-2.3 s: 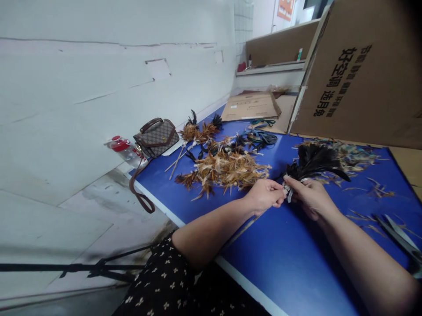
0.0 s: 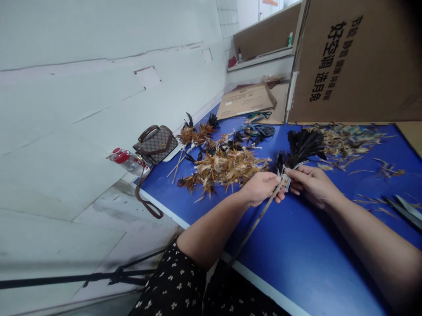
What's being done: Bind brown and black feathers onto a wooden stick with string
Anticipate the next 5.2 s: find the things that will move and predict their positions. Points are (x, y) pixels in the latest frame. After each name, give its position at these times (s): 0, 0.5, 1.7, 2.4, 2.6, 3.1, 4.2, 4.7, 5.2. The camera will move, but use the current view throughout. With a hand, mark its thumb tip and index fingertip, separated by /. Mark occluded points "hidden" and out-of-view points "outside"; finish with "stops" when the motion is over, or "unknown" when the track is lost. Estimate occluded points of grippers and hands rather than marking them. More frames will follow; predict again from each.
wooden stick with black feather tuft: (284, 181) (281, 183) (281, 180) (288, 182) (286, 181) (287, 183) (289, 183) (287, 184) (281, 173)
left hand: (287, 178)/(284, 189) (281, 181)/(283, 188) (290, 183)/(282, 187) (297, 188)/(290, 192) (295, 186)/(290, 189) (297, 191)/(293, 193) (289, 185)/(290, 188) (288, 185)/(287, 192) (286, 173)/(280, 181)
right hand: (283, 169)/(297, 180) (279, 173)/(289, 185) (282, 175)/(291, 185) (294, 173)/(309, 189) (293, 177)/(306, 191) (293, 177)/(304, 188) (290, 172)/(301, 187) (286, 174)/(295, 189) (287, 165)/(292, 179)

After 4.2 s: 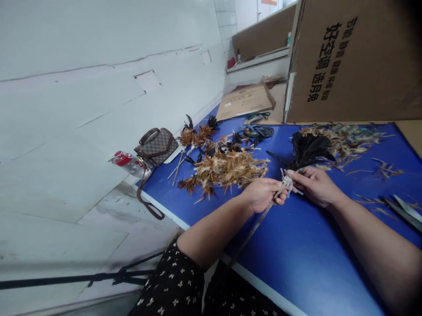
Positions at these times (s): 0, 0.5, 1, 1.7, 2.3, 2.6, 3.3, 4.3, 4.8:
wooden stick with black feather tuft: (286, 184) (284, 185) (278, 174) (239, 152) (269, 168) (274, 171) (276, 173) (248, 155) (255, 158)
small brown feather: hidden hidden hidden (262, 157) (287, 157) (284, 157) hidden hidden hidden
small brown feather: hidden hidden hidden hidden hidden hidden hidden (262, 174) (284, 166)
left hand: (286, 186)/(287, 189) (286, 186)/(284, 193) (283, 175)/(277, 182) (245, 153)/(243, 158) (275, 172)/(272, 177) (283, 175)/(276, 181) (280, 175)/(278, 186) (252, 158)/(251, 159) (257, 164)/(259, 165)
right hand: (286, 174)/(298, 188) (283, 175)/(292, 190) (283, 167)/(289, 180) (267, 158)/(269, 161) (279, 163)/(284, 168) (275, 165)/(284, 170) unknown

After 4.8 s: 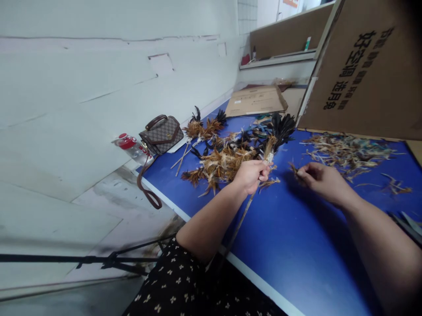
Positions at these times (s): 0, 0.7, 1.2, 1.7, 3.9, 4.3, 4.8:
wooden stick with black feather tuft: (268, 159) (283, 172) (282, 171) (281, 172) (267, 158) (260, 155) (270, 163)
small brown feather: (295, 170) (290, 158) (288, 158) (286, 158) hidden hidden hidden
small brown feather: hidden hidden hidden hidden (273, 182) (266, 184) (299, 161)
left hand: (269, 165)/(271, 166) (286, 177)/(283, 179) (293, 172)/(280, 179) (294, 171)/(281, 183) (271, 163)/(270, 166) (265, 159)/(265, 161) (280, 164)/(274, 170)
right hand: (293, 170)/(299, 176) (290, 166)/(294, 164) (288, 165)/(292, 165) (286, 166)/(290, 164) (289, 166)/(291, 180) (274, 184)/(270, 184) (289, 166)/(286, 169)

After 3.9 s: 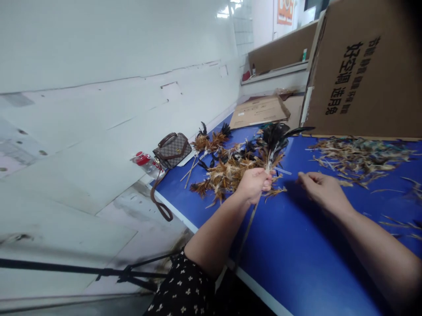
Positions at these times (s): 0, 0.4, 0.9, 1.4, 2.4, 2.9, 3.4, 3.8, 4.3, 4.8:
wooden stick with black feather tuft: (269, 167) (262, 165) (272, 172) (285, 178) (259, 163) (268, 167) (283, 178) (282, 178) (283, 179) (275, 166)
small brown feather: (278, 190) (272, 193) (297, 169) (296, 169) hidden hidden hidden hidden hidden hidden
small brown feather: hidden hidden hidden hidden (270, 182) (279, 192) (296, 162) (294, 164) (293, 163) hidden
left hand: (273, 172)/(273, 174) (268, 168)/(267, 170) (282, 172)/(277, 179) (294, 182)/(285, 187) (266, 163)/(261, 168) (273, 168)/(271, 174) (286, 177)/(279, 184) (291, 178)/(288, 183) (295, 179)/(283, 187) (283, 166)/(276, 178)
right hand: (293, 174)/(298, 188) (280, 193)/(277, 193) (289, 174)/(289, 177) (287, 176)/(289, 179) (279, 189)/(272, 182) (290, 190)/(290, 196) (287, 172)/(292, 178) (285, 172)/(294, 175) (283, 173)/(292, 176) (289, 173)/(285, 171)

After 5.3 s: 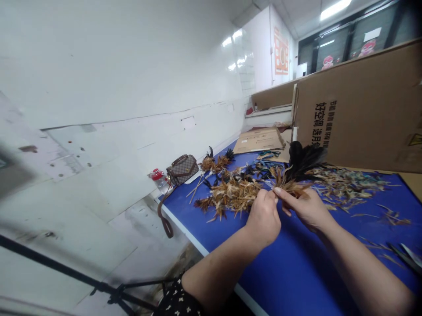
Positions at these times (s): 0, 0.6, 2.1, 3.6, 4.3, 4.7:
wooden stick with black feather tuft: (276, 189) (269, 203) (264, 219) (255, 211) (242, 207) (242, 204)
small brown feather: hidden hidden hidden hidden (263, 209) (278, 192)
left hand: (274, 200)/(280, 201) (275, 205)/(272, 214) (270, 223)/(265, 231) unknown
right hand: (275, 189)/(282, 205) (264, 198)/(277, 212) (267, 197)/(281, 209) (254, 207)/(259, 212) (268, 211)/(268, 214) (268, 197)/(273, 203)

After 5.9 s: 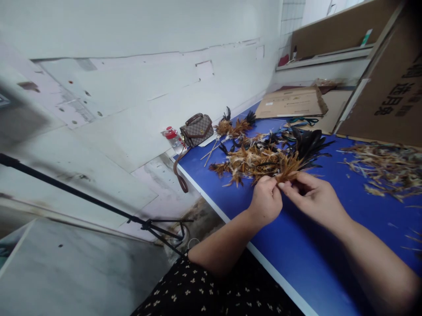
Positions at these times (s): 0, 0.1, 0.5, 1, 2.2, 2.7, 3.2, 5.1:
wooden stick with black feather tuft: (278, 182) (278, 182) (281, 184) (291, 179) (365, 163) (389, 165) (393, 172) hidden
small brown feather: (291, 174) (291, 174) (295, 178) (314, 169) (391, 155) hidden hidden hidden
left hand: (279, 184)/(286, 186) (279, 185)/(286, 188) (281, 189)/(286, 191) (291, 184)/(296, 191) (360, 173)/(368, 183) outside/(393, 174) (421, 175)/(396, 186) unknown
right hand: (280, 185)/(282, 186) (281, 186)/(281, 187) (285, 189)/(284, 192) (295, 179)/(302, 188) (370, 165)/(383, 155) outside/(420, 194) (401, 168)/(394, 188) unknown

